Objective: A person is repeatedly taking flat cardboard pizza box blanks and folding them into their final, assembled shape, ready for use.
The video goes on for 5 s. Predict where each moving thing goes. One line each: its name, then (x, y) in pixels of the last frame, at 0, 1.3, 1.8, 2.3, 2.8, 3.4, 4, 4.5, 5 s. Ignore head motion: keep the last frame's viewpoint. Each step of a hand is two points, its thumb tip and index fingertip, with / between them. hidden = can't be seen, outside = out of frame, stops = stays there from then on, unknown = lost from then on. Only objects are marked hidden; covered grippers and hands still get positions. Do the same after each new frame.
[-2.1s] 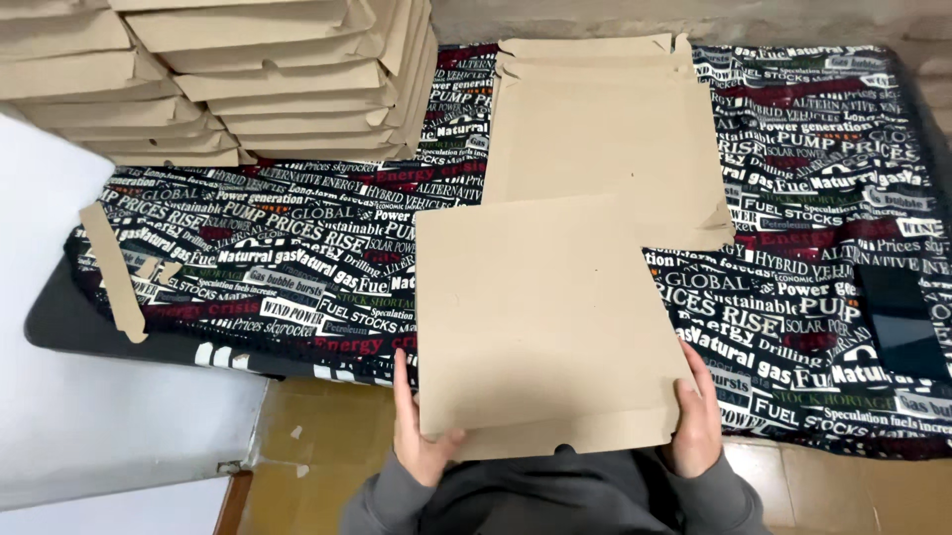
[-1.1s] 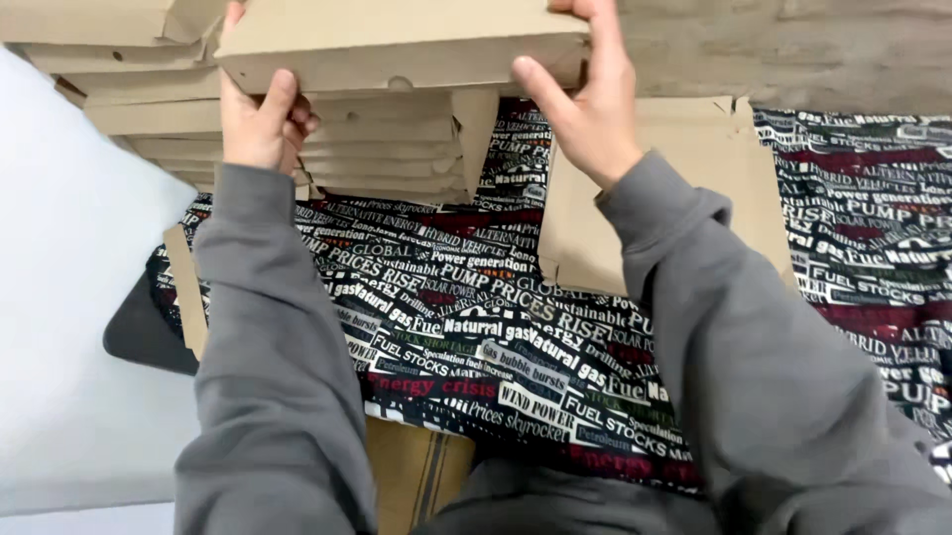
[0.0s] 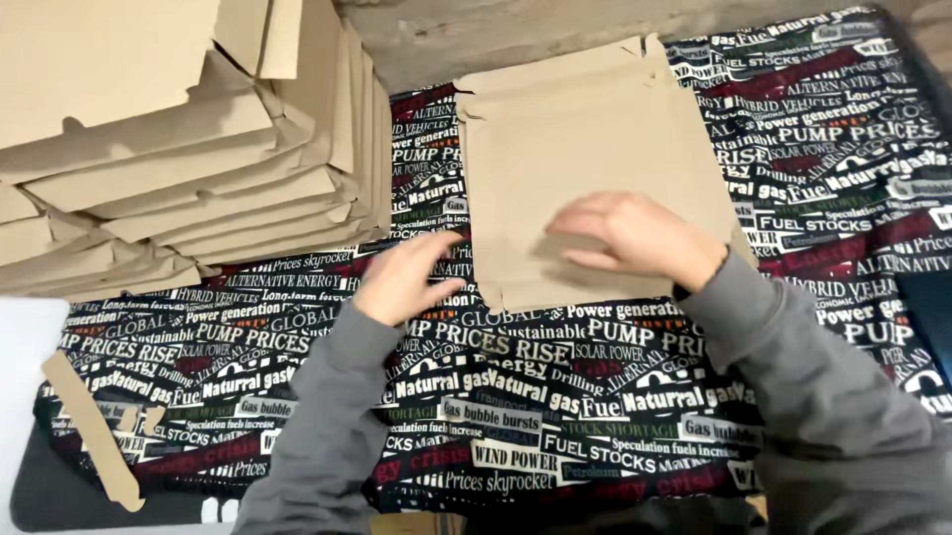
brown cardboard pizza box lid blank: (598, 193) (596, 173) (589, 168) (581, 188) (539, 207) (539, 194) (532, 196) (538, 200) (593, 206)
left hand: (459, 283)/(461, 238) (514, 271)/(515, 268) (474, 240)/(472, 234) (445, 245)/(434, 218) (405, 244)/(388, 220) (630, 330)/(602, 317) (605, 312)/(585, 318) (614, 325)/(577, 299) (474, 239)/(463, 223)
right hand: (562, 253)/(545, 232) (618, 267)/(608, 266) (676, 253)/(669, 248) (673, 288)/(659, 280) (666, 288)/(634, 264) (632, 267)/(627, 264) (619, 281)/(615, 276) (615, 292)/(617, 290) (711, 219)/(724, 185)

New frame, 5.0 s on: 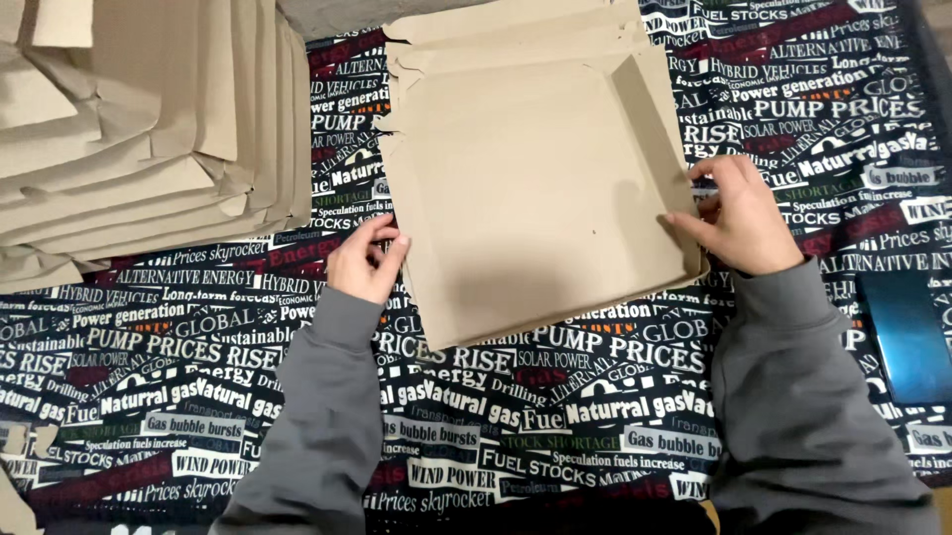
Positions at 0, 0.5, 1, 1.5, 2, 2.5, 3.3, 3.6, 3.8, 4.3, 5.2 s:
brown cardboard pizza box lid blank: (538, 205) (540, 219) (543, 228) (547, 232) (543, 236) (534, 236) (353, 394) (228, 399) (216, 408) (221, 441) (221, 441)
brown cardboard pizza box base blank with holes: (521, 71) (521, 71) (521, 71) (521, 71) (521, 71) (521, 71) (521, 71) (521, 71) (535, 179) (543, 156) (530, 234)
left hand: (403, 239)/(392, 217) (394, 164)/(399, 151) (401, 145)/(393, 116) (402, 140)/(406, 148) (401, 142)/(401, 148) (349, 159)/(383, 147) (197, 469)/(160, 455) (111, 531)/(108, 528) outside (341, 517)/(312, 527) (443, 398)/(442, 394)
right hand: (670, 219)/(688, 179) (673, 250)/(667, 204) (671, 255)/(660, 215) (672, 257)/(662, 216) (665, 242)/(663, 223) (676, 235)/(654, 196) (568, 281)/(560, 257) (573, 308)/(567, 270) (572, 300)/(571, 281) (606, 250)/(602, 241) (594, 326)/(583, 320)

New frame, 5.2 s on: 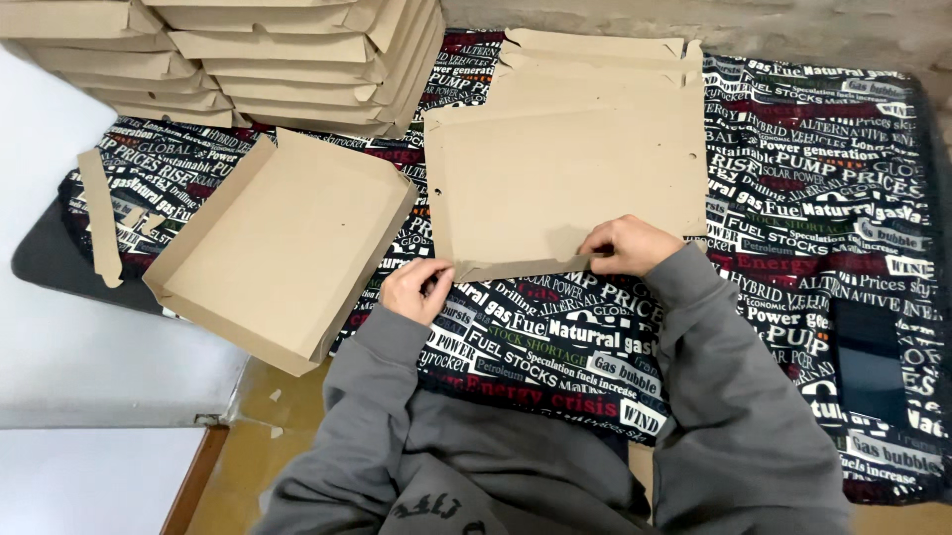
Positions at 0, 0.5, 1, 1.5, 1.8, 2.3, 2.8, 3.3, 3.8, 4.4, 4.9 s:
brown cardboard pizza box base blank with holes: (562, 190) (567, 186) (567, 188) (566, 191) (562, 204) (574, 263) (581, 266) (584, 269) (579, 274) (584, 215) (577, 216)
left hand: (453, 272)/(453, 270) (460, 274)/(464, 266) (463, 275)/(469, 261) (478, 292)/(469, 261) (459, 291)/(454, 290) (452, 345)/(457, 301) (438, 185)/(435, 156) (449, 183)/(452, 181) (447, 185)/(454, 177) (376, 353)/(345, 312) (544, 371)/(538, 336)
right hand: (590, 267)/(583, 263) (583, 268)/(577, 267) (667, 206)/(686, 209) (660, 241)/(676, 222) (677, 219)/(695, 218) (677, 222)/(672, 214) (683, 237)/(674, 222) (682, 237)/(673, 224) (680, 233)/(671, 221) (698, 196)/(694, 194) (683, 234)/(672, 217)

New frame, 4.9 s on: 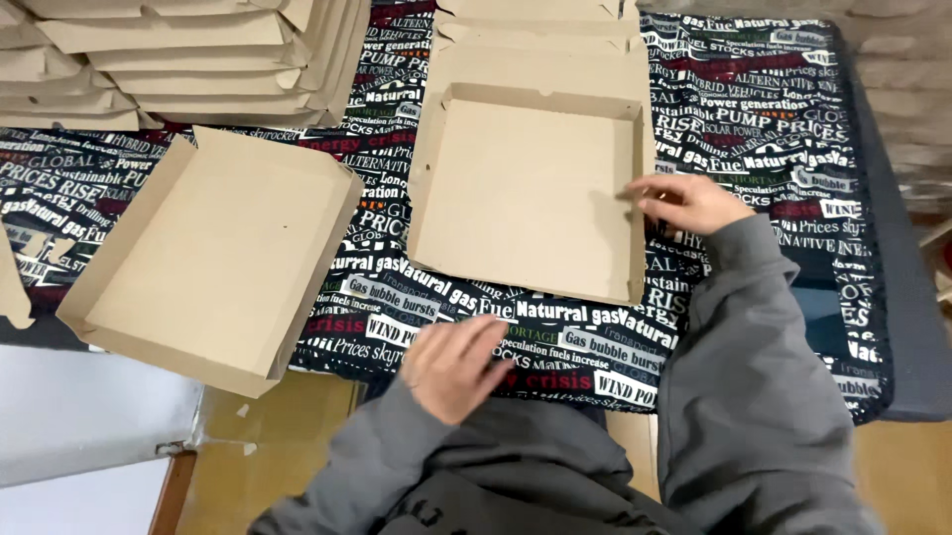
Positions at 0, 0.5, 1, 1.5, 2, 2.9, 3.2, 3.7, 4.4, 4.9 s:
left hand: (516, 357)/(506, 323) (626, 304)/(612, 318) (625, 302)/(615, 319) (627, 289)/(611, 302) (615, 294)/(595, 299) (618, 297)/(604, 305) (613, 291)/(601, 300) (617, 295)/(603, 308) (611, 289)/(603, 296) (615, 287)/(600, 297)
right hand: (637, 203)/(624, 186) (620, 272)/(619, 259) (622, 263)/(626, 252) (621, 266)/(623, 257) (619, 264)/(620, 268) (618, 270)/(619, 261) (617, 275)/(619, 266) (618, 261)/(622, 261) (617, 261)/(618, 259) (619, 270)/(616, 263)

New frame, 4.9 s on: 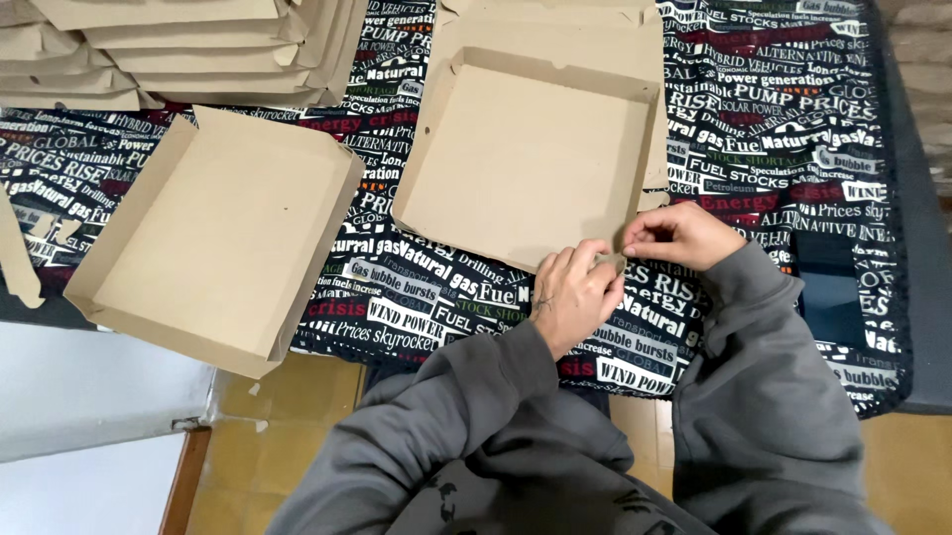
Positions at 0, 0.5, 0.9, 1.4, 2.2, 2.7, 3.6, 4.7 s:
brown cardboard pizza box lid blank: (216, 239) (216, 239) (216, 239) (216, 239) (129, 224) (536, 103) (522, 133) (522, 173)
brown cardboard pizza box base blank with holes: (527, 160) (526, 160) (528, 162) (531, 181) (511, 191) (513, 221) (518, 299) (518, 299)
left hand: (620, 273)/(603, 284) (622, 275)/(607, 282) (635, 288)/(615, 273) (298, 331)/(239, 319) (132, 412)/(147, 427) (275, 233)/(273, 181) (423, 201)/(380, 172) (428, 289)/(383, 215)
right hand: (625, 255)/(623, 247) (624, 255)/(616, 253) (625, 261)/(626, 266) (647, 247)/(656, 264) (637, 208)/(632, 174) (691, 192)/(673, 140) (635, 150)/(648, 139) (615, 250)/(638, 211)

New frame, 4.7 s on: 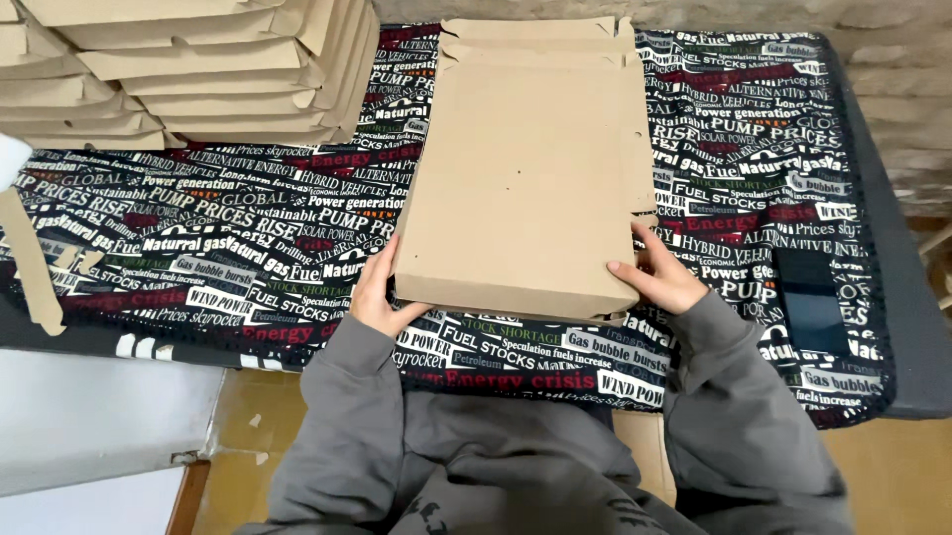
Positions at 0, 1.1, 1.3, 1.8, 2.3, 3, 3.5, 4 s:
brown cardboard pizza box lid blank: (521, 193) (522, 230) (518, 229) (518, 229) (521, 230) (524, 228) (525, 232) (536, 218)
brown cardboard pizza box base blank with holes: (521, 309) (514, 243) (510, 242) (504, 244) (516, 241) (521, 239) (522, 241) (531, 231)
left hand: (434, 304)/(391, 235) (424, 294)/(393, 244) (423, 298)/(396, 248) (423, 312)/(415, 260) (436, 312)/(433, 264) (436, 308)/(431, 266) (434, 292)/(400, 253) (444, 310)/(408, 250)
right hand: (611, 263)/(630, 227) (611, 320)/(639, 268) (589, 356)/(623, 281) (589, 348)/(620, 282) (612, 353)/(609, 308) (624, 352)/(637, 308) (647, 330)/(647, 307) (670, 308)/(675, 279)

